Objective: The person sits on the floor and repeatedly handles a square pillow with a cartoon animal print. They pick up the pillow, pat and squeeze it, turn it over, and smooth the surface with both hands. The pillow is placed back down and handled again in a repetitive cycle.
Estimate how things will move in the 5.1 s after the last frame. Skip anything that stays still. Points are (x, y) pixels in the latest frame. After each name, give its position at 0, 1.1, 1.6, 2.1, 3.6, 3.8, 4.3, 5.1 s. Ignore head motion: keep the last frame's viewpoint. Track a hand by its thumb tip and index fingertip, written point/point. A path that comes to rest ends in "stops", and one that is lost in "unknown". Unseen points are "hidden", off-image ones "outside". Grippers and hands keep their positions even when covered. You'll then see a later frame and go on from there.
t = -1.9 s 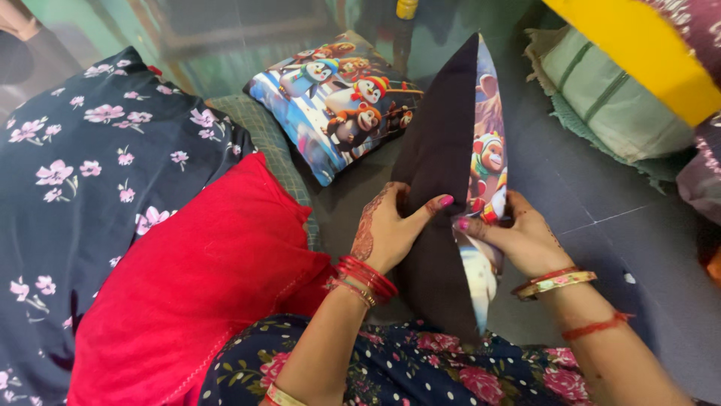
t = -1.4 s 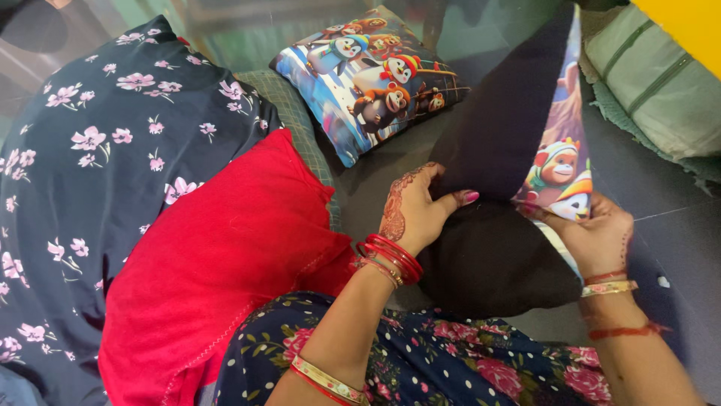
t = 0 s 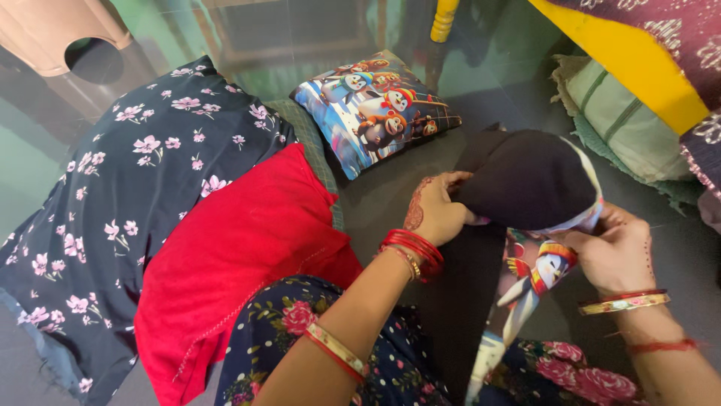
square cartoon animal print pillow: (520, 231) (501, 199) (511, 208) (519, 195) (531, 186) (508, 208) (507, 242) (537, 237)
left hand: (481, 219)/(473, 175) (492, 225)/(447, 204) (467, 237)/(445, 210) (465, 246)/(447, 212) (434, 227)/(456, 203) (441, 240)/(459, 210) (475, 231)/(450, 206) (466, 230)/(465, 203)
right hand: (562, 232)/(562, 213) (529, 220)/(536, 208) (536, 239)/(544, 228) (541, 264)/(546, 235) (592, 250)/(592, 250) (563, 314)/(543, 255) (535, 242)/(540, 222) (589, 251)/(594, 246)

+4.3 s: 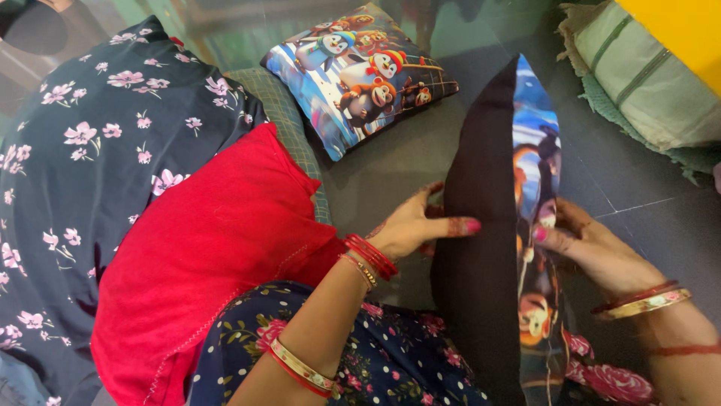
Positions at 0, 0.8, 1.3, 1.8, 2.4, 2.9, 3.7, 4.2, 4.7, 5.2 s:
square cartoon animal print pillow: (505, 231) (539, 224) (507, 173) (484, 187) (510, 206) (491, 210) (462, 197) stops
left hand: (468, 225)/(439, 188) (458, 221)/(457, 188) (435, 221)/(439, 214) (442, 180)/(413, 168) (442, 202)/(431, 184) (423, 202)/(417, 177) (439, 212)/(397, 177) (444, 217)/(395, 171) (445, 216)/(430, 179) (447, 216)/(439, 175)
right hand: (537, 231)/(541, 204) (597, 236)/(603, 232) (593, 217)/(588, 209) (522, 184)/(509, 189) (559, 217)/(565, 205) (557, 202)/(550, 191) (457, 225)/(461, 188) (458, 193)/(455, 160) (445, 215)/(438, 179) (481, 196)/(500, 160)

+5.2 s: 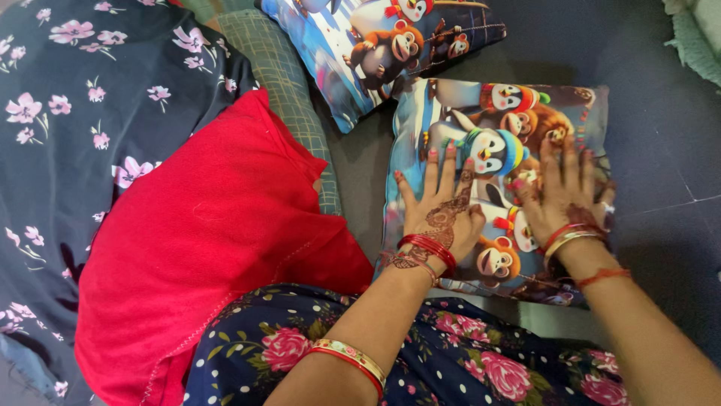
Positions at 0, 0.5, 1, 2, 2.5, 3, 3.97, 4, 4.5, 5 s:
square cartoon animal print pillow: (498, 189) (488, 191) (502, 181) (586, 164) (569, 207) (572, 232) (537, 224) (541, 224) (518, 218) (570, 194)
left hand: (474, 211)/(468, 159) (464, 184)/(425, 139) (454, 181)/(389, 147) (454, 244)/(449, 200) (453, 253)/(443, 207) (446, 197)/(426, 167) (422, 184)/(415, 169) (423, 185)/(416, 169) (434, 214)/(410, 181) (447, 217)/(418, 172)
right hand: (518, 185)/(548, 140) (548, 216)/(596, 174) (585, 213)/(626, 207) outside (663, 244)/(702, 199) outside (609, 277)/(619, 264) (612, 276)/(619, 263) (600, 292)/(629, 237) (639, 283)/(695, 225)

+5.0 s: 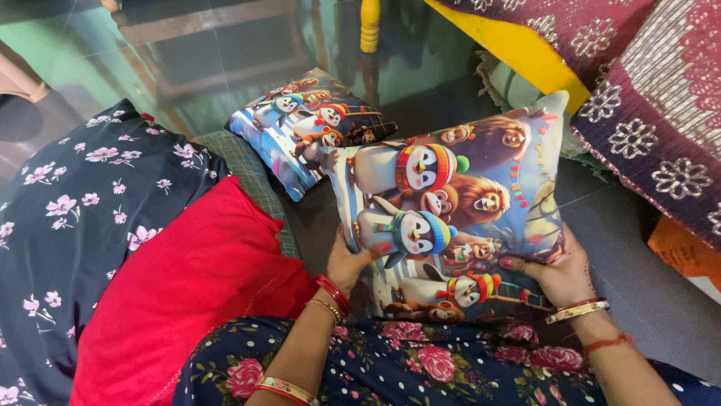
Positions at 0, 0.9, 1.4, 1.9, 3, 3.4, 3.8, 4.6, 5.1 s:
square cartoon animal print pillow: (453, 214) (469, 194) outside outside outside hidden hidden hidden hidden
left hand: (381, 244)/(360, 219) (377, 246)/(375, 231) (518, 209)/(459, 122) outside (546, 189)/(515, 146) (433, 209)/(420, 182) (360, 198)/(352, 180) (331, 165)/(300, 163) (331, 174)/(306, 172)
right hand: (506, 261)/(524, 218) (554, 250)/(631, 183) outside unknown

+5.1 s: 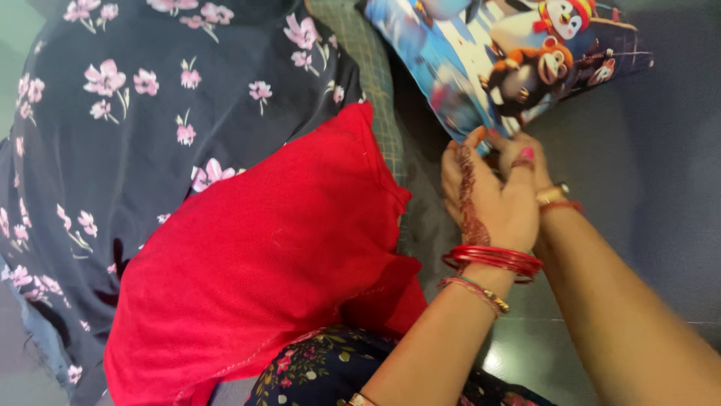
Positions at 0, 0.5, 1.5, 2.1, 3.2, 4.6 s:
square cartoon animal print pillow: (513, 51) (612, 228) outside outside (716, 346) (634, 319)
left hand: (530, 157)/(479, 131) (541, 202)/(490, 167) (577, 303)/(546, 287) (558, 324)/(551, 305) (578, 331)/(554, 286) (506, 203)/(504, 192)
right hand: (494, 134)/(497, 150) (643, 356)/(641, 358) (576, 381)/(630, 306) (541, 374)/(584, 301) (592, 279)/(618, 226) (649, 253)/(670, 211)

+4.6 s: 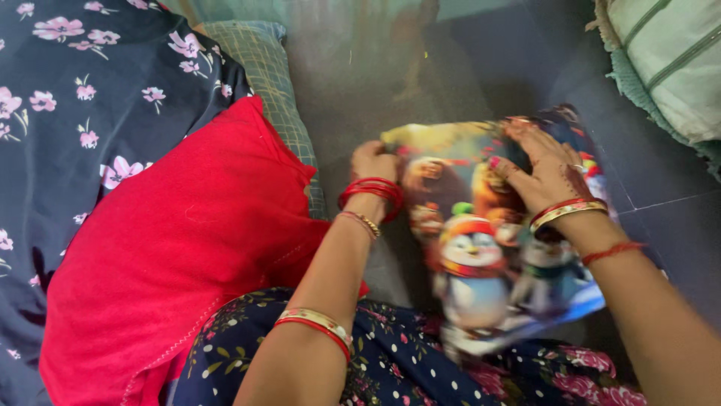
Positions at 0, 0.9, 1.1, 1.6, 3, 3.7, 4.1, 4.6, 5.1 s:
square cartoon animal print pillow: (507, 226) (471, 217) (468, 208) (456, 201) (480, 200) (473, 202) (469, 202) (481, 229) (463, 220)
left hand: (398, 156)/(396, 148) (489, 230)/(481, 175) (513, 256)/(510, 197) (551, 249)/(565, 209) (527, 246)/(545, 202) (454, 289)/(422, 224) (449, 285)/(423, 222) (442, 239)/(416, 180) (391, 176)/(375, 136)
right hand: (501, 168)/(512, 131) (497, 183)/(515, 140) (526, 211)/(544, 168) (561, 224)/(585, 210) (548, 228)/(570, 192) (455, 272)/(450, 230) (452, 271)/(448, 229) (456, 239)/(444, 196) (394, 179)/(386, 137)

